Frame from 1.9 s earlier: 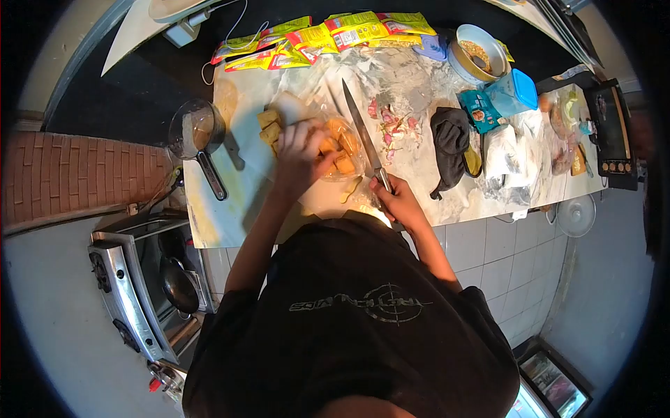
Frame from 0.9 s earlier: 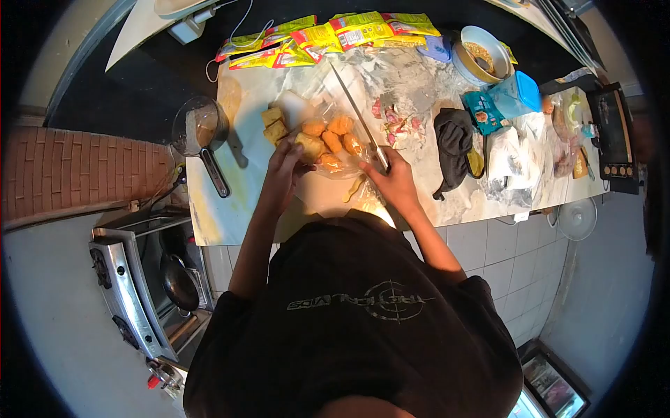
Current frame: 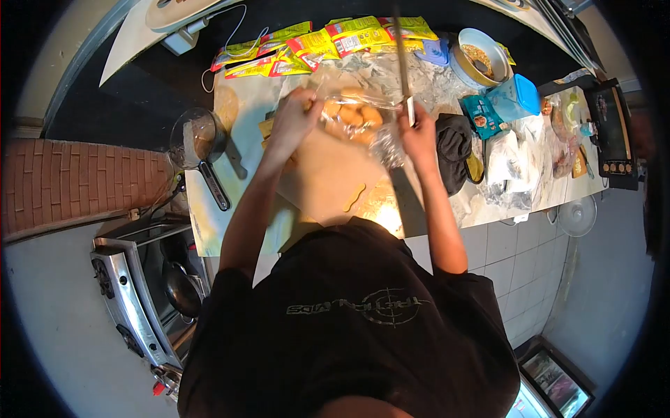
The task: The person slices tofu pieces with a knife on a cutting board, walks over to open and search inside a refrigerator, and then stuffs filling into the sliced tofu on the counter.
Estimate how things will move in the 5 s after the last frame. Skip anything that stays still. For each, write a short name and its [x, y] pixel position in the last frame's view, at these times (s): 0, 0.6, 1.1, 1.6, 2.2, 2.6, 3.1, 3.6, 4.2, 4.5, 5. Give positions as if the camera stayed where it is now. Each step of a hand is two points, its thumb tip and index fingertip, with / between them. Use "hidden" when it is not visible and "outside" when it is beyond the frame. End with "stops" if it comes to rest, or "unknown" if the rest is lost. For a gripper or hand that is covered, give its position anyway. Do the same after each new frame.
long kitchen knife: [404, 75] [432, 63] [368, 149] [355, 171] [353, 177] [349, 178] [348, 179] [350, 180] [352, 182] [353, 178] [353, 187]
clear plastic bag of fried tofu: [353, 115] [387, 84] stops
fried tofu piece: hidden hidden [330, 164] [342, 176] [337, 171] [337, 171] [337, 169] [331, 162] stops
left hand: [319, 98]/[315, 99] [359, 83]/[349, 77] [337, 171]/[328, 145] [348, 180]/[339, 158] [344, 181]/[329, 159] [343, 181]/[329, 160] [344, 180]/[330, 159] [358, 124]/[348, 110] [361, 119]/[350, 111] [360, 113]/[352, 107] [359, 125]/[350, 119]
right hand: [397, 105]/[397, 108] [430, 80]/[436, 81] [382, 184]/[384, 183] [371, 200]/[375, 200] [370, 206]/[375, 205] [367, 204]/[373, 204] [364, 203]/[373, 202] [364, 202]/[374, 199] [364, 201]/[377, 196] [362, 198]/[375, 192] [368, 206]/[380, 205]

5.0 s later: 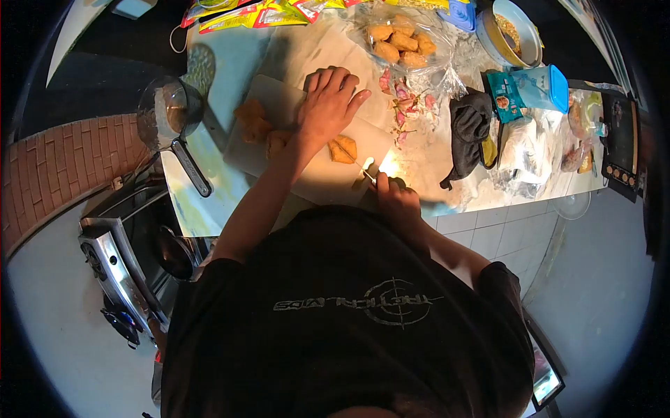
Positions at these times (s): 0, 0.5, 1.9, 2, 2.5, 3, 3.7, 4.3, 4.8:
long kitchen knife: [354, 160] [347, 152] [343, 146] [344, 143] [341, 143] [345, 150] [340, 139] [347, 147] [358, 160]
fried tofu piece: [342, 149] [342, 149] [342, 149] [342, 149] [342, 149] [342, 149] [328, 137] stops
left hand: [368, 93]/[356, 84] [349, 83]/[339, 78] [342, 77]/[332, 71] [345, 73]/[335, 67] [348, 74]/[337, 68] [355, 82]/[339, 75] [329, 141]/[311, 123] unknown
right hand: [370, 183]/[383, 183] [365, 173]/[375, 173] [362, 171]/[373, 163] [362, 170]/[374, 161] [363, 170]/[373, 160] [362, 179]/[373, 168] [362, 167]/[373, 153] [369, 182]/[381, 171] [380, 194]/[391, 182]

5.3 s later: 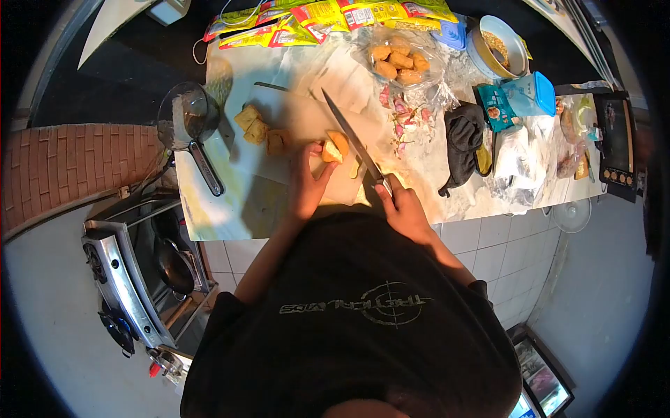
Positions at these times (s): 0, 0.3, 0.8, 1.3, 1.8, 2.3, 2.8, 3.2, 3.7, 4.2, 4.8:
long kitchen knife: [360, 149] [348, 127] [351, 106] [337, 121] [336, 111] [318, 122] [325, 126] stops
fried tofu piece: [331, 153] [328, 157] [329, 163] [325, 164] [332, 177] [332, 177] [332, 174] [324, 171] [318, 164] stops
triangular fried tofu half: [339, 142] [339, 142] [348, 135] [336, 149] [312, 157] [317, 166] [399, 58] [402, 48] [402, 48] hidden hidden
left hand: [334, 162]/[320, 145] [330, 162]/[318, 142] [331, 169]/[323, 151] [340, 162]/[328, 137] [321, 160]/[311, 146] [324, 171]/[315, 151] [339, 185]/[331, 151] [325, 177]/[322, 156] [322, 170]/[317, 154] [328, 171]/[319, 154] [327, 173]/[320, 155]
right hand: [377, 189]/[383, 180] [349, 164]/[364, 147] [352, 141]/[357, 145] [338, 154]/[345, 156] [353, 139]/[364, 130] [336, 151]/[333, 129] [410, 66]/[410, 50] [411, 88]/[409, 65] [421, 57]/[421, 44] [383, 91]/[393, 59] [403, 61]/[404, 55]

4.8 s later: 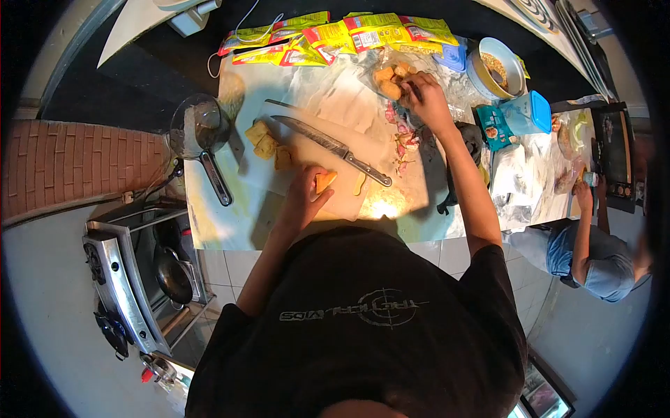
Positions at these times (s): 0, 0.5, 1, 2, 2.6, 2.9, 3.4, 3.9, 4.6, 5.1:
clear plastic bag of fried tofu: [399, 82] [398, 83] [400, 84] [400, 82] [396, 84] [397, 85] [397, 85] [398, 82] [413, 112] [428, 235]
fried tofu piece: [325, 181] [324, 181] [328, 181] [322, 184] [314, 185] [314, 185] [316, 185] [316, 184] [313, 181] [356, 248]
right hand: [406, 84]/[407, 78] [410, 82]/[410, 66] [413, 82]/[421, 67] [416, 72]/[421, 58] [383, 112]/[402, 72] [400, 102]/[405, 72] [401, 96]/[402, 73] [405, 84]/[400, 76] [430, 124]/[427, 110] [435, 250]/[438, 244]

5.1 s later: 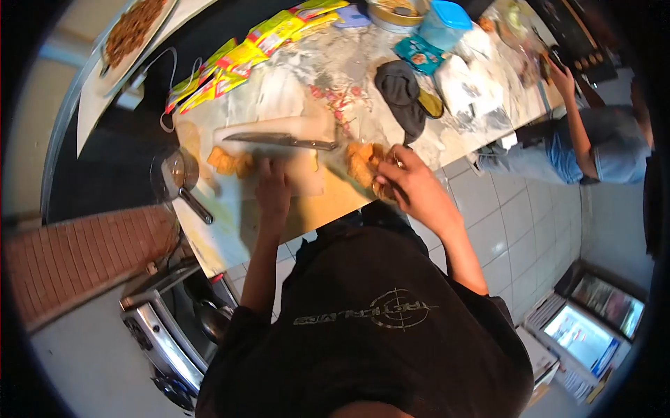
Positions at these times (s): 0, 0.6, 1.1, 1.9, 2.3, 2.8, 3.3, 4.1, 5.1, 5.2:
clear plastic bag of fried tofu: [367, 166] [472, 283] [512, 368] [573, 343] [596, 312] [614, 290] [617, 286] [619, 282] [622, 270] [622, 268]
fried tofu piece: [328, 215] [400, 264] [487, 340] [573, 309] [591, 287] [613, 266] [622, 271] [618, 286] [622, 270] [622, 269]
left hand: [283, 171]/[280, 161] [411, 251]/[408, 254] [495, 338]/[493, 341] [576, 311]/[574, 311] [594, 286]/[592, 287] [614, 268]/[613, 267] [622, 274]/[622, 275] [617, 288]/[617, 290] [621, 274]/[621, 276] [622, 273]/[621, 275]
right hand: [384, 178]/[382, 170] [468, 305]/[473, 298] [504, 375]/[509, 371] [570, 346]/[570, 346] [595, 314]/[595, 314] [613, 292]/[613, 291] [617, 286]/[617, 286] [620, 282]/[619, 282] [622, 268]/[622, 270] [622, 267]/[622, 268]

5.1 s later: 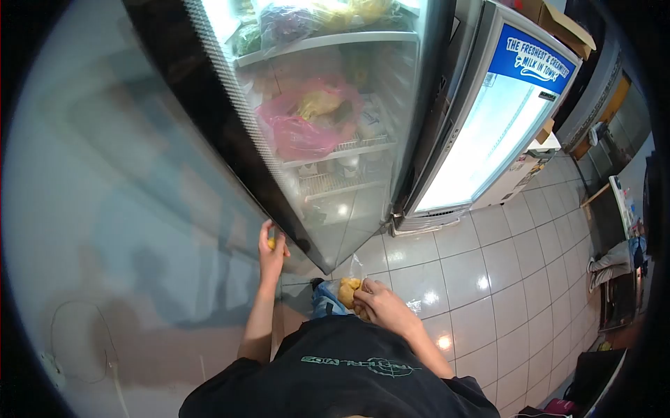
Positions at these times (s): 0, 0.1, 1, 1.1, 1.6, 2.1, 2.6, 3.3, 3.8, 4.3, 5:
clear plastic bag of fried tofu: [352, 292] [349, 301] [326, 281] [327, 258] [304, 98] [292, 112] [285, 121] [290, 100] [290, 105] [286, 114] [290, 88]
fried tofu piece: [272, 243] [280, 253] [277, 213] [273, 190] hidden hidden hidden hidden hidden hidden [268, 91]
black-framed glass refrigerator door: [330, 120] [339, 121] [503, 144] stops
pink plastic bag of groceries: [310, 118] [310, 118] [310, 118] [310, 118] [310, 109] [311, 102] [313, 100] [315, 113] [312, 107] [314, 109] [314, 104]
left hand: [281, 231]/[275, 217] [290, 241]/[284, 227] [290, 203]/[288, 195] [288, 180]/[286, 171] [271, 126]/[276, 118] [275, 119]/[280, 112] [286, 112]/[281, 107] [278, 79]/[273, 78] [279, 78]/[277, 73] [279, 79]/[276, 75] [282, 83]/[279, 80]
right hand: [361, 304]/[358, 296] [360, 311]/[356, 303] [346, 297]/[339, 288] [346, 279]/[340, 270] [328, 118]/[328, 113] [289, 109]/[289, 108] [285, 118]/[281, 117] [300, 100]/[295, 98] [289, 87]/[288, 84] [289, 110]/[282, 110] [334, 108]/[330, 104]

